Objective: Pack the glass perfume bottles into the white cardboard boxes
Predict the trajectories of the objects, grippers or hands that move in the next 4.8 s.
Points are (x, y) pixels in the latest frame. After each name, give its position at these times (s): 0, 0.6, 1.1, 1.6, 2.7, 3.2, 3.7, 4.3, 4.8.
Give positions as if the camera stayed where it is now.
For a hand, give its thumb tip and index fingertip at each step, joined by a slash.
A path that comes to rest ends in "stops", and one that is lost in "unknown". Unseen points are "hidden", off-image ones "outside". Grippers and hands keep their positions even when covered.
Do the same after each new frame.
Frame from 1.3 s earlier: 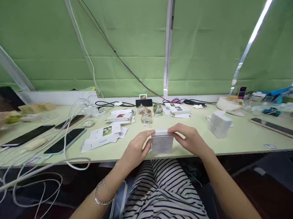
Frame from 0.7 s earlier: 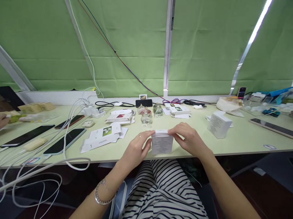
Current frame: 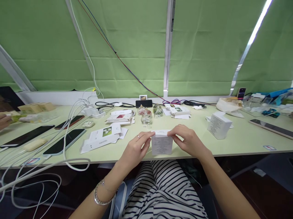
closed white perfume box: (162, 143) (162, 143) (162, 143) (162, 143) (162, 143) (162, 143) (185, 132) (210, 128) (212, 127)
left hand: (149, 140)/(155, 134) (149, 140)/(156, 134) (149, 141)/(156, 134) (149, 141)/(156, 134) (149, 142)/(157, 136) (149, 142)/(156, 135) (151, 148)/(153, 143) stops
right hand: (173, 135)/(168, 137) (173, 135)/(168, 138) (173, 135)/(168, 138) (174, 135)/(169, 138) (173, 135)/(169, 138) (168, 141)/(163, 133) (190, 131)/(190, 124) (211, 124)/(217, 120) (211, 124)/(217, 117)

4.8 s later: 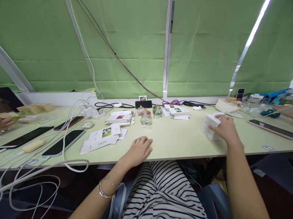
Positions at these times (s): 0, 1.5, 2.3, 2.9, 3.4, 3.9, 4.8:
white carton with green flower picture: (101, 136) (107, 131) (163, 145) (161, 139) (160, 138) (157, 143) (159, 141)
left hand: (151, 148)/(153, 143) (98, 135)/(99, 130) (149, 150)/(153, 140) (149, 146)/(151, 140) (151, 147)/(153, 142) (149, 140)/(149, 134) (153, 155)/(158, 141)
right hand: (210, 125)/(216, 118) (208, 123)/(214, 116) (208, 123)/(214, 116) (171, 148)/(167, 130) (168, 146)/(165, 131) (174, 141)/(166, 136) (170, 145)/(166, 128)

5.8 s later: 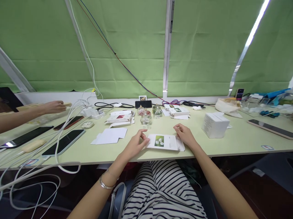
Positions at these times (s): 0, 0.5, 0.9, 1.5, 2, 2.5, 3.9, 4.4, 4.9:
white carton with green flower picture: (163, 142) (159, 140) (158, 140) (158, 140) (158, 140) (158, 140) (158, 140) (158, 142) (172, 122)
left hand: (149, 138)/(148, 131) (154, 147)/(151, 133) (153, 146)/(151, 133) (153, 147)/(151, 134) (153, 148)/(151, 133) (154, 147)/(151, 134) (153, 146)/(151, 133) (154, 150)/(153, 135) (152, 147)/(149, 130)
right hand: (175, 128)/(174, 130) (169, 136)/(168, 132) (172, 142)/(166, 134) (171, 140)/(168, 131) (172, 140)/(167, 130) (171, 142)/(166, 132) (171, 139)/(167, 131) (168, 151)/(162, 132) (174, 127)/(175, 120)

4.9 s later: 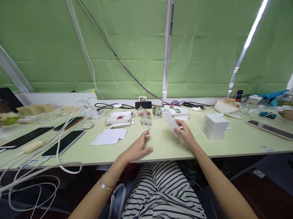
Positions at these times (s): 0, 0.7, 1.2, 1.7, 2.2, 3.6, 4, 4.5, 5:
white carton with green flower picture: (172, 123) (178, 125) stops
plain white cardboard insert: (109, 137) (109, 137) (108, 137) (115, 138) (154, 148) (157, 137) (158, 135) (158, 140) (156, 140)
left hand: (152, 148)/(148, 131) (152, 149)/(154, 142) (136, 138)/(131, 130) (126, 141)/(119, 140) (147, 155)/(152, 151) (154, 143)/(156, 138) (153, 143)/(151, 130) (155, 146)/(149, 127) (155, 148)/(148, 129)
right hand: (174, 128)/(175, 121) (178, 136)/(180, 123) (182, 132)/(181, 122) (185, 130)/(185, 120) (190, 127)/(191, 120) (155, 153)/(156, 129) (156, 148)/(160, 126) (159, 152)/(158, 131) (162, 146)/(161, 128)

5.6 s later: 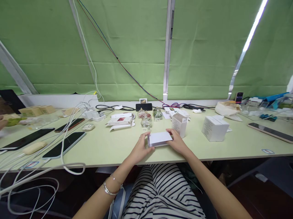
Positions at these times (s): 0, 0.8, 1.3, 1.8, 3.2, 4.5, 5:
left hand: (153, 147)/(151, 134) (150, 146)/(150, 137) (148, 147)/(150, 139) (149, 148)/(150, 138) (148, 147)/(150, 142) stops
right hand: (167, 140)/(166, 130) (163, 144)/(162, 134) (164, 148)/(162, 136) (164, 144)/(163, 136) (174, 130)/(169, 123) (186, 110)/(174, 101) (166, 148)/(164, 138)

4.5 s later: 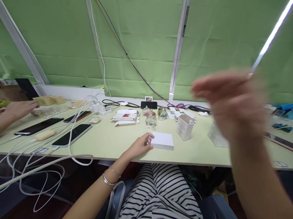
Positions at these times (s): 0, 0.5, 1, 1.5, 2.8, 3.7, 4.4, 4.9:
plain white cardboard insert: (162, 141) (162, 142) (162, 141) (164, 134) (156, 139) (153, 138) (156, 139) (159, 140)
left hand: (152, 146)/(154, 139) (152, 147)/(154, 139) (152, 146)/(153, 136) (154, 142)/(147, 126) (162, 156)/(162, 144) (145, 142)/(148, 134) (149, 142)/(150, 131) (150, 143)/(153, 137)
right hand: (200, 111)/(187, 100) (170, 148)/(168, 137) (170, 148)/(168, 138) (171, 141)/(172, 134) (164, 150)/(162, 141) (164, 151)/(163, 139) (166, 150)/(165, 136) (169, 146)/(168, 136)

